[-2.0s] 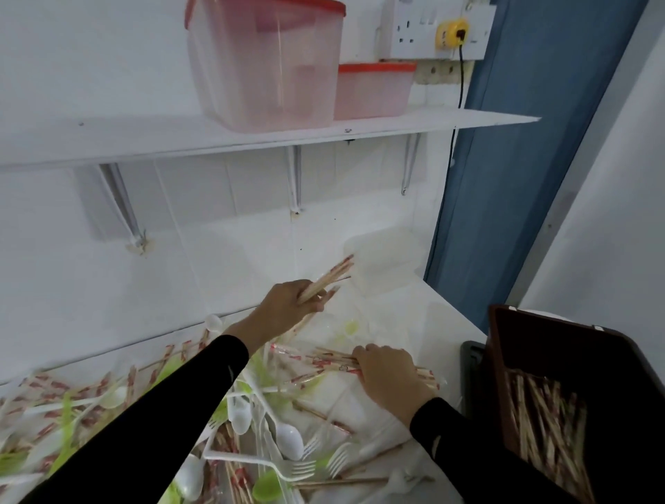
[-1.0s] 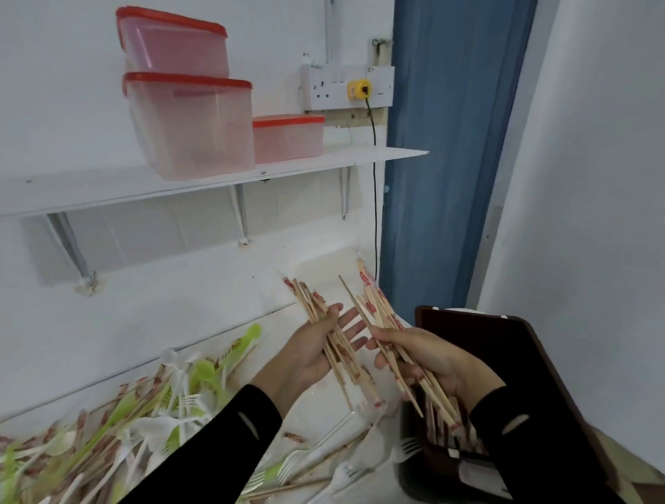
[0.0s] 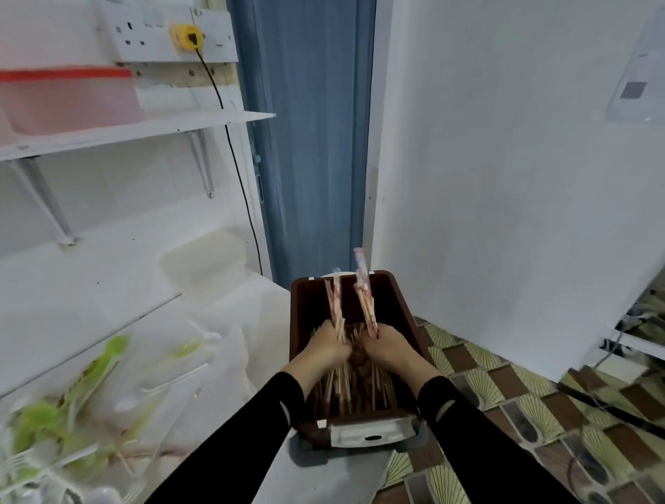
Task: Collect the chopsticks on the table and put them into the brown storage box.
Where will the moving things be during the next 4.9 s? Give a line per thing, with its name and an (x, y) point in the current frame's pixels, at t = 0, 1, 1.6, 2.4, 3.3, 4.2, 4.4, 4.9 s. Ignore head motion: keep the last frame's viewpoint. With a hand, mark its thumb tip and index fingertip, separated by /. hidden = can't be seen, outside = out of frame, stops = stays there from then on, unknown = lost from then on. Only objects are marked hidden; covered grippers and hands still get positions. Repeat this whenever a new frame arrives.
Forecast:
bunch of wrapped chopsticks: (339, 335) (344, 357) (339, 360) (339, 357) hidden hidden hidden hidden
bunch of wrapped chopsticks: (369, 317) (365, 352) (360, 347) (361, 353) hidden hidden hidden hidden
left hand: (358, 344)/(350, 331) (343, 358)/(332, 317) (343, 353)/(340, 331) (340, 375)/(331, 352) (225, 381)/(241, 377) outside outside outside
right hand: (361, 336)/(356, 344) (355, 373)/(366, 363) (360, 349)/(373, 360) (354, 365)/(358, 363) (314, 339)/(306, 337) outside (194, 486)/(187, 483) outside

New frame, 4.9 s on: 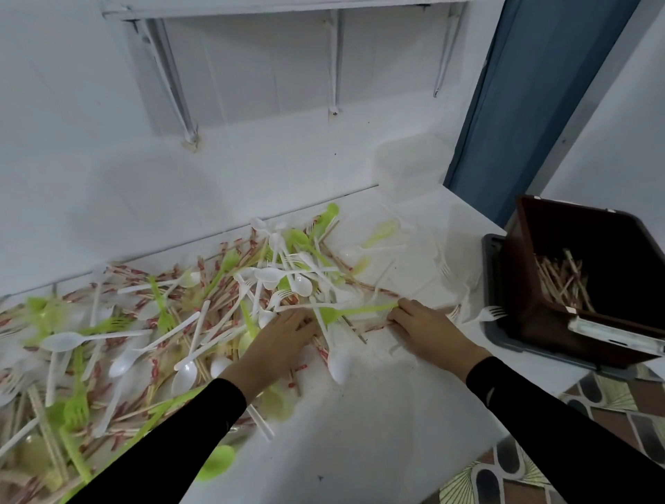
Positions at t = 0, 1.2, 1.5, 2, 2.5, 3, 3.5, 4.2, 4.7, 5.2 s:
bunch of wrapped chopsticks: (301, 343) (249, 286) (227, 295) (234, 303) (238, 296) (267, 262) (321, 254) (348, 266) (301, 200) (332, 246)
bunch of wrapped chopsticks: hidden (344, 315) (344, 316) (349, 320) (327, 312) (380, 238) (379, 225) (418, 177) (396, 201) (406, 204)
left hand: (301, 344)/(319, 335) (267, 288)/(265, 286) (240, 296)/(252, 298) (257, 297)/(245, 325) (252, 291)/(262, 307) (282, 254)/(284, 278) (331, 248)/(336, 255) (351, 256)/(355, 252) (306, 186)/(312, 180) (346, 244)/(347, 245)
right hand: (392, 323)/(394, 326) (338, 324)/(332, 328) (334, 324)/(324, 331) (345, 323)/(328, 330) (323, 311)/(312, 310) (343, 219)/(352, 230) (376, 232)/(377, 242) (402, 161)/(411, 178) (381, 182)/(382, 200) (387, 178)/(393, 209)

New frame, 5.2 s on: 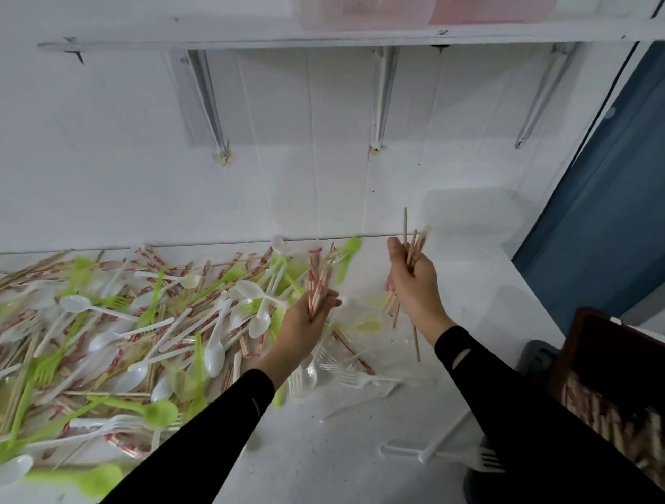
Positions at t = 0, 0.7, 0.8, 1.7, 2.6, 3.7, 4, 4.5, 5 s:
bunch of wrapped chopsticks: (315, 296) (252, 258) (266, 254) (320, 249) (524, 279) (590, 449) (590, 445) (589, 443) (572, 439)
bunch of wrapped chopsticks: (408, 275) (372, 336) (374, 325) (375, 305) (634, 324) (632, 466) (632, 470) (626, 470) (619, 472)
left hand: (330, 298)/(334, 299) (264, 251)/(278, 258) (280, 251)/(287, 258) (324, 254)/(326, 264) (561, 248)/(566, 266) (621, 470)/(618, 383) (603, 442)/(616, 408) (600, 474)/(604, 399) (583, 439)/(593, 386)
right hand: (391, 239)/(394, 276) (352, 339)/(359, 338) (354, 326)/(363, 324) (369, 312)/(377, 318) (641, 252)/(605, 258) (628, 460)/outside (644, 457)/outside (623, 480)/(647, 460) (615, 481)/(601, 445)

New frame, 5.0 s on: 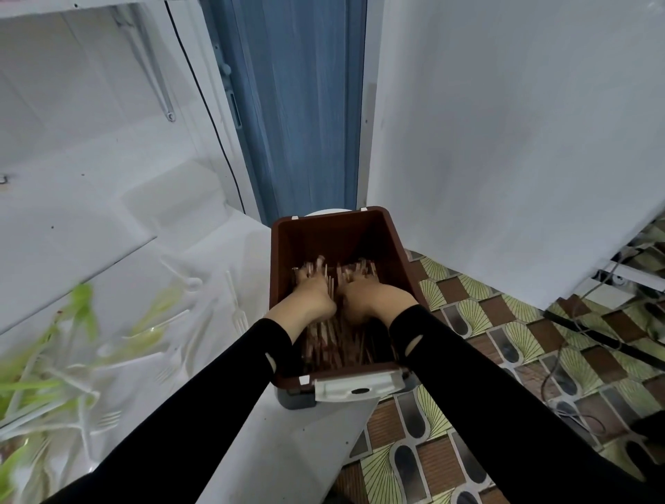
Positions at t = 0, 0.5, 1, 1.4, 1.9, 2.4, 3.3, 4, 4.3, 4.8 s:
left hand: (325, 302)/(317, 266) (339, 321)/(331, 286) (247, 273)/(261, 263) (48, 429)/(75, 410) outside outside outside outside outside outside
right hand: (349, 311)/(340, 296) (352, 282)/(347, 280) (293, 255)/(283, 258) (118, 374)/(109, 389) outside (66, 501)/(58, 496) (92, 441)/(82, 459) (62, 454)/(72, 451) (56, 460)/(66, 458) (54, 458)/(59, 466)

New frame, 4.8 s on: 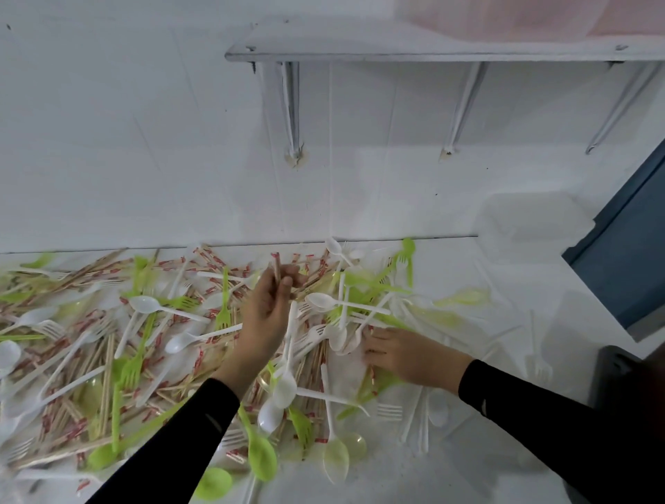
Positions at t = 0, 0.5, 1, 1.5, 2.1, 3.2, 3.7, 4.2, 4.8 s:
bunch of wrapped chopsticks: (279, 286) (295, 332) (277, 320) (272, 321) (286, 284) (309, 280) (304, 273) (278, 244) (278, 299)
bunch of wrapped chopsticks: (371, 366) (364, 356) (384, 364) (382, 368) (390, 283) (439, 280) (456, 261) (413, 252) (400, 324)
left hand: (289, 279)/(298, 270) (299, 337)/(313, 339) (288, 337)/(304, 341) (285, 335)/(298, 333) (291, 279)/(298, 296) (323, 289)/(309, 275) (299, 273)/(290, 278) (286, 251)/(290, 243) (300, 293)/(302, 314)
right hand: (377, 355)/(368, 359) (373, 348)/(365, 351) (390, 365)/(387, 371) (385, 362)/(384, 367) (372, 288)/(363, 282) (427, 311)/(415, 300) (458, 265)/(444, 259) (418, 260)/(404, 268) (376, 306)/(389, 347)

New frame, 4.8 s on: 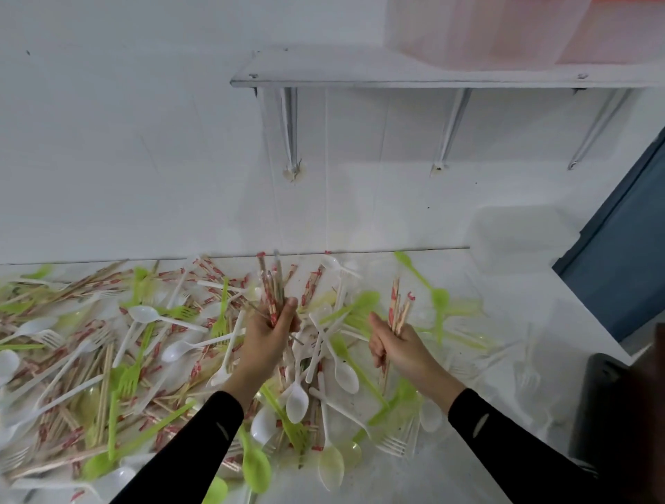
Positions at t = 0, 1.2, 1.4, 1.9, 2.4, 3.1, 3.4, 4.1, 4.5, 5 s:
bunch of wrapped chopsticks: (275, 307) (304, 287) (312, 285) (307, 286) (307, 280) (271, 227) (328, 248) outside outside outside
bunch of wrapped chopsticks: (393, 330) (386, 330) (387, 339) (391, 329) (399, 303) (450, 299) (509, 310) outside outside outside
left hand: (296, 301)/(299, 322) (312, 295)/(296, 298) (320, 292)/(306, 301) (314, 288)/(301, 300) (310, 293)/(301, 302) (279, 227)/(283, 227) (335, 238)/(339, 234) outside outside outside
right hand: (370, 313)/(383, 353) (382, 372)/(382, 346) (375, 376)/(386, 351) (384, 340)/(379, 329) (391, 317)/(393, 316) (429, 289)/(417, 303) (490, 289)/(470, 281) outside outside outside

